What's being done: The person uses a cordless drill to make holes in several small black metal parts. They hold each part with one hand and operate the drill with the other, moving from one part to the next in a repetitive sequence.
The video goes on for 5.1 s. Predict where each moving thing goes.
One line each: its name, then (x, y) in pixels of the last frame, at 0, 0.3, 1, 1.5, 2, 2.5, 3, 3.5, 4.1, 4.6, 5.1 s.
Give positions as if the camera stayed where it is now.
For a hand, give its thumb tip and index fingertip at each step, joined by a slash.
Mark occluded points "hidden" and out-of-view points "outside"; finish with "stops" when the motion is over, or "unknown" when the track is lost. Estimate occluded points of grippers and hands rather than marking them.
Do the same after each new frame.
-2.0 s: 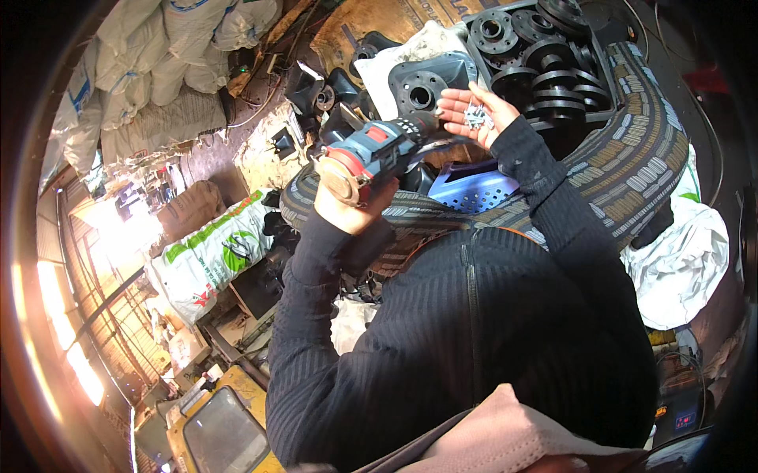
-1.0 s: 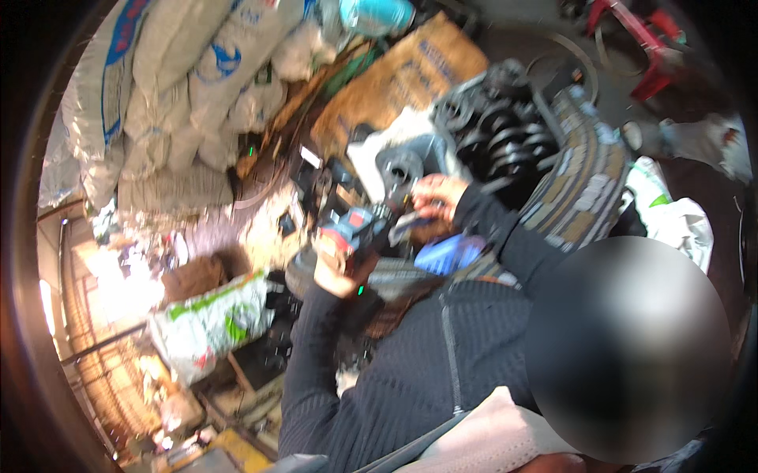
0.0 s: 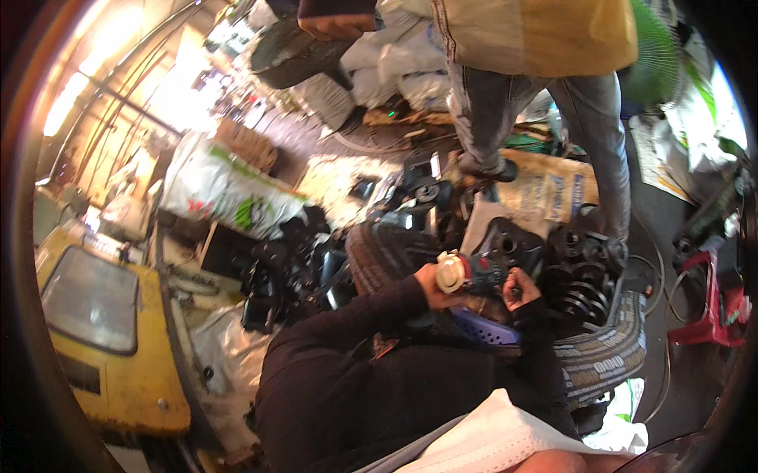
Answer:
blue and red cordless drill: (470, 272) (465, 286) (488, 228) (490, 232) (493, 225) (430, 327) (423, 327) stops
black square horn with flange: (512, 245) (512, 245) (506, 252) (496, 256) (493, 256) (494, 265) (444, 218) (405, 187) stops
black square horn: hidden hidden hidden hidden hidden hidden hidden hidden hidden (345, 233) (512, 236)
left hand: (458, 301)/(467, 282) (456, 305)/(469, 283) (476, 251)/(482, 229) (474, 246)/(484, 230) (478, 246)/(484, 233) (402, 342)/(430, 308) (409, 198)/(410, 199) (365, 230)/(366, 235) (397, 269)/(396, 262) (337, 245)/(331, 235) (496, 254)/(518, 248)
right hand: (520, 273)/(515, 274) (513, 272)/(504, 276) (515, 258)/(514, 260) (507, 261)/(507, 264) (507, 258)/(505, 261) (522, 268)/(518, 271) (576, 267)/(580, 262) (595, 281)/(601, 270) (606, 258)/(609, 262) (590, 254)/(585, 267) (592, 259)/(592, 273)

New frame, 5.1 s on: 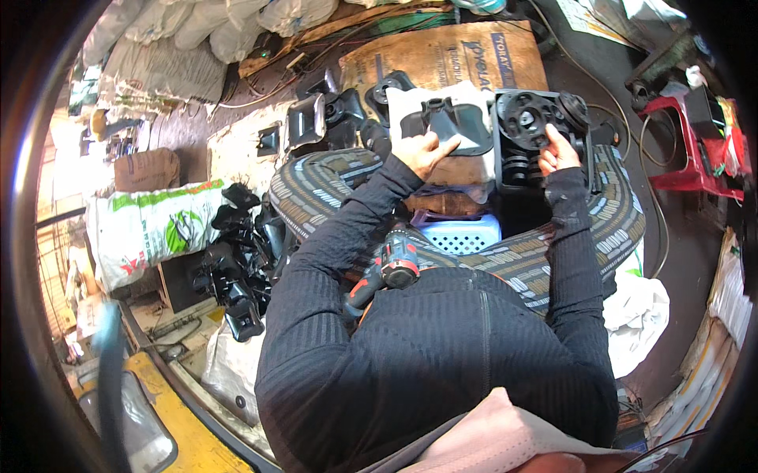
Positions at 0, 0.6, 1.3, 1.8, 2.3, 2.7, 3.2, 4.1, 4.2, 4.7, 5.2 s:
blue and red cordless drill: (392, 263) (394, 262) (396, 258) (369, 226) (398, 222) (382, 212) (386, 214) (368, 171) (368, 166) (375, 134) (382, 122)
handful of small silver screws: hidden hidden hidden (487, 173) (477, 181) (473, 188) (469, 195) hidden hidden hidden hidden
black square horn: (447, 128) (445, 146) (445, 146) (445, 146) (445, 146) (445, 146) (445, 146) (444, 151) (445, 151) (446, 140) (443, 143)
round black flange with holes: (529, 119) (451, 137) (449, 137) (446, 140) (446, 140) (446, 140) (446, 140) (442, 146) (440, 148) (435, 141) (431, 141)
left hand: (435, 155)/(459, 139) (366, 298)/(369, 251) (390, 286)/(383, 231) (373, 261)/(370, 228) (409, 249)/(408, 203) (397, 237)/(397, 216) (400, 240)/(403, 213) (386, 200)/(375, 173) (387, 193)/(370, 175) (382, 161)/(389, 124) (395, 148)/(392, 130)
right hand: (550, 127)/(554, 142) (470, 137)/(473, 144) (459, 165)/(454, 156) (489, 149)/(469, 147) (482, 159)/(456, 148) (467, 168)/(447, 167) (458, 169)/(445, 170) (477, 149)/(474, 153) (464, 145)/(469, 152) (454, 141)/(453, 149) (447, 143)/(446, 150)

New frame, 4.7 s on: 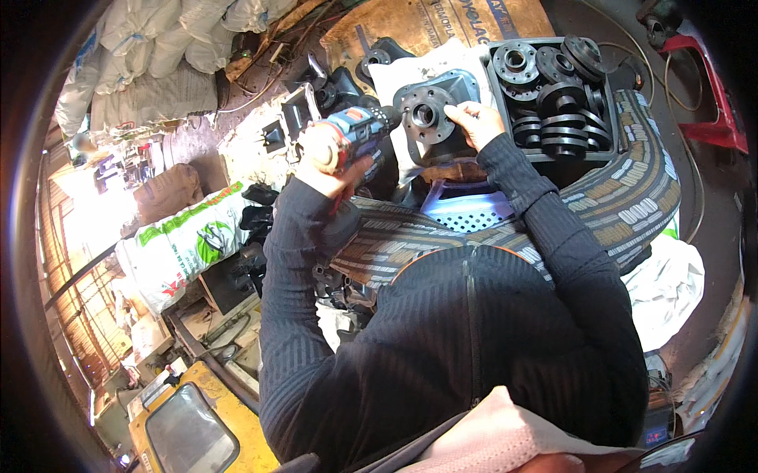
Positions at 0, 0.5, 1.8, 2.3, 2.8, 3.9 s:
blue and red cordless drill: (347, 135) (354, 122) (359, 127) (394, 190) (391, 195) (393, 151)
left hand: (363, 162)/(360, 120) (372, 146)/(366, 125) (381, 159)/(375, 133) (410, 221)/(405, 186) (410, 225)/(403, 193) (391, 177)/(395, 155)
right hand: (447, 112)/(450, 120) (442, 114)/(444, 120) (454, 117)/(459, 118) (469, 128)/(444, 124) (464, 128)/(446, 123) (452, 118)/(455, 125)

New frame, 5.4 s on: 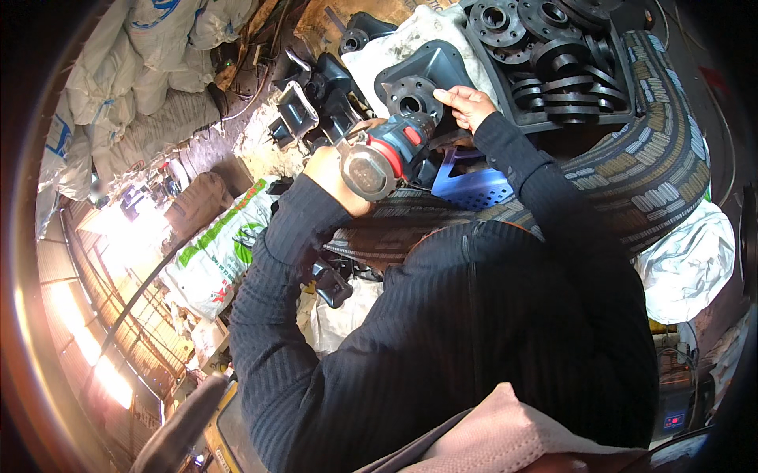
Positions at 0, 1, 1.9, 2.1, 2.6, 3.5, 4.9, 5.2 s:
blue and red cordless drill: (385, 154) (389, 229) (417, 238) (417, 238) (417, 238) (417, 238) (357, 123) (362, 121)
black square horn: (425, 92) (429, 93) (422, 85) (426, 86) (429, 86) (441, 92) (426, 95) (426, 92)
round black flange with holes: (413, 104) (420, 96) (413, 93) (425, 93) (424, 98) (426, 97) (416, 105) (416, 104)
left hand: (383, 188)/(386, 138) (399, 248)/(384, 211) (442, 108)/(435, 100) (424, 94)/(419, 92) (404, 69)/(399, 71) (434, 81)/(418, 71) (380, 152)/(365, 125) (375, 147)/(365, 123)
right hand: (436, 94)/(444, 103) (449, 93)/(450, 94) (454, 89)/(454, 93) (456, 90)/(455, 92) (447, 73)/(447, 68) (467, 70)/(462, 67) (423, 84)/(422, 75) (423, 83)/(423, 75)

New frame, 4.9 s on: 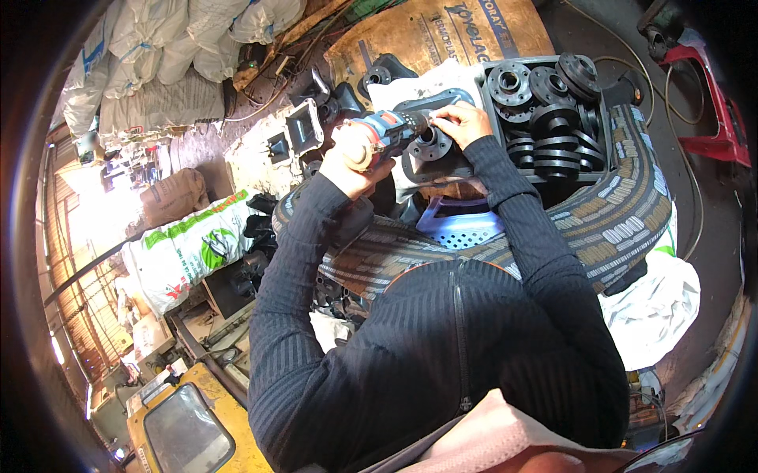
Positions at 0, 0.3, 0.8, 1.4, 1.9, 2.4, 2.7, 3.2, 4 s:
blue and red cordless drill: (377, 137) (383, 135) (390, 111) (395, 120) (375, 183) (389, 225) (393, 229) (368, 222) (361, 214)
handful of small silver screws: hidden hidden hidden hidden (479, 140) (469, 167) (468, 164) (465, 173) (463, 173)
left hand: (390, 168)/(380, 143) (387, 162)/(383, 140) (388, 140)/(388, 115) (392, 147)/(392, 130) (399, 212)/(398, 173) (408, 252)/(397, 211) (409, 252)/(407, 227) (388, 246)/(381, 220) (376, 236)/(375, 209)
right hand: (435, 123)/(436, 115) (435, 122)/(436, 116) (434, 127)/(436, 110) (434, 135)/(434, 117) (476, 118)/(461, 110) (460, 148)/(456, 137) (461, 144)/(456, 134) (449, 154)/(444, 139) (453, 151)/(442, 146)

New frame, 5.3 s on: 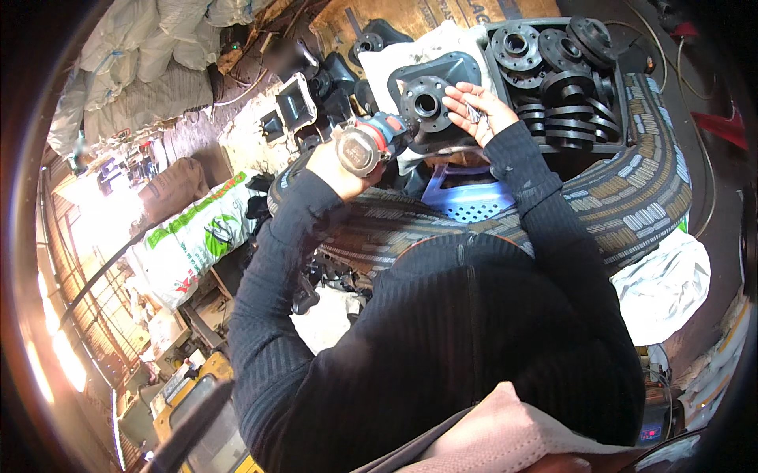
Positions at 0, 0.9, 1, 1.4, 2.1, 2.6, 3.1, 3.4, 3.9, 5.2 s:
blue and red cordless drill: (371, 142) (367, 189) (364, 191) (363, 192) (389, 142) (399, 142) (403, 147) (408, 253) (392, 260) (392, 260)
handful of small silver screws: (475, 114) (474, 140) (473, 141) (475, 145) hidden hidden hidden hidden (522, 144) hidden
black square horn: (436, 101) (436, 101) (436, 101) (436, 101) (440, 96) (436, 95) (438, 94) (435, 98) (347, 88) (341, 120)
round black flange with holes: (426, 104) (426, 104) (426, 104) (426, 104) (426, 100) (423, 105) (428, 98) (432, 106) (360, 74) hidden
left hand: (377, 169)/(367, 143) (395, 217)/(386, 196) (393, 217)/(383, 200) (387, 220)/(379, 198) (390, 165)/(394, 144) (396, 168)/(397, 137) (401, 173)/(396, 150) (395, 279)/(393, 226) (330, 110)/(331, 101) (417, 183)/(419, 183)
right hand: (471, 94)/(458, 88) (456, 119)/(445, 117) (454, 120)/(446, 119) (452, 126)/(443, 130) (450, 96)/(455, 96) (443, 101)/(445, 107) (447, 95)/(450, 95) (455, 97)/(451, 97) (514, 111)/(491, 109) (573, 129)/(550, 103)

